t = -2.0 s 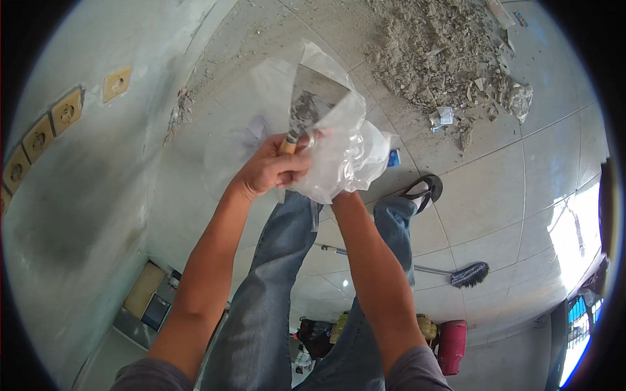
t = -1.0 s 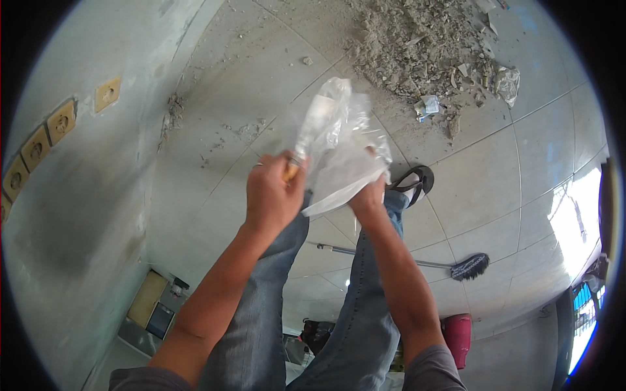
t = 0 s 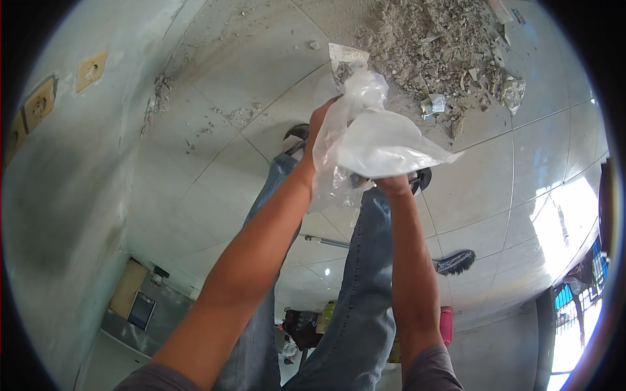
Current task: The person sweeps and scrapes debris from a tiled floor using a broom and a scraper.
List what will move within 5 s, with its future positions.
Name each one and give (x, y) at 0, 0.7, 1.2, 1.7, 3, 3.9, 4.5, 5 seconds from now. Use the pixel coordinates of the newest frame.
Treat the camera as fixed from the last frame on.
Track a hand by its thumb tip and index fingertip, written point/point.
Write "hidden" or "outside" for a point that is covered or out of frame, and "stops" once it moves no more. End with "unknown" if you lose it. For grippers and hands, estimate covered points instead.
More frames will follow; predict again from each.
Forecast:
metal scraper with wooden handle: (346, 66) (298, 68) (354, 183) (316, 95) (302, 97) stops
translucent plastic bag: (367, 139) (346, 127) (348, 137) (385, 124) (361, 101) (349, 105) stops
crumpled clear plastic wrapper: (513, 93) (513, 93) (513, 93) (513, 93) (449, 96) (434, 104) (418, 124) (392, 143)
white and pale blue wrapper: (433, 105) (433, 105) (433, 105) (433, 105) hidden (424, 112) (406, 131) (373, 148)
left hand: (357, 114)/(362, 108) (310, 113)/(311, 108) (330, 184)/(338, 181) (340, 139)/(343, 131) (327, 130)/(320, 109) (319, 131)/(315, 109) stops
right hand: (373, 162)/(382, 137) (345, 134)/(342, 117) (354, 121)/(349, 109) (378, 128)/(375, 125) (436, 114)/(437, 103) (424, 116)/(432, 104) (403, 139)/(411, 124) (384, 154)/(379, 141)

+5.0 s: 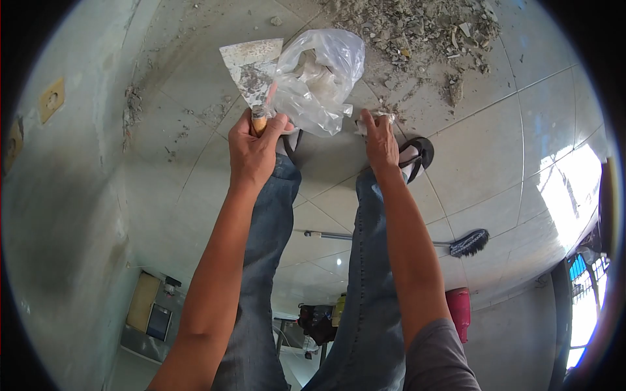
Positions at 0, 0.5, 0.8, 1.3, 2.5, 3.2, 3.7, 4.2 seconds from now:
metal scraper with wooden handle: (253, 78) (260, 86) (282, 100) (250, 81) (400, 29) hidden (295, 95) (89, 265)
translucent plastic bag: (317, 78) (320, 77) (333, 66) (310, 78) (390, 80) (552, 76) (558, 83) (563, 90)
long-handled broom with dark bristles: (436, 244) (436, 244) (436, 244) (436, 244) (436, 244) (434, 251) (408, 238) (443, 307)
white and pale blue wrapper: (362, 126) (378, 120) hidden hidden hidden hidden hidden hidden
left hand: (284, 114)/(277, 91) (285, 120)/(281, 106) (301, 130)/(299, 130) (288, 116)/(280, 92) (435, 118)/(421, 84) unknown
right hand: (375, 132)/(367, 117) (366, 122)/(371, 110) (302, 83)/(306, 72) (451, 90)/(463, 86) (455, 186)/(457, 177) (413, 247)/(418, 253) (392, 230)/(388, 234) (431, 306)/(424, 309)

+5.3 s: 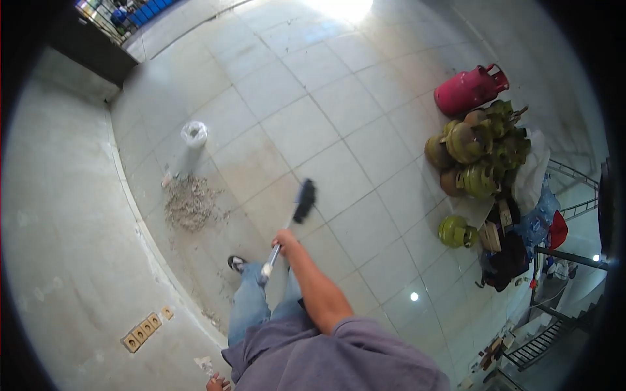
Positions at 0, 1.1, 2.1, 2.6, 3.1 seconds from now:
metal scraper with wooden handle: (206, 368) outside outside outside outside
long-handled broom with dark bristles: (289, 227) (265, 283) (308, 315) outside outside
left hand: (221, 379)/(221, 374) outside outside outside outside
right hand: (281, 234)/(280, 236) (282, 297)/(282, 295) (336, 328)/(337, 327) outside outside

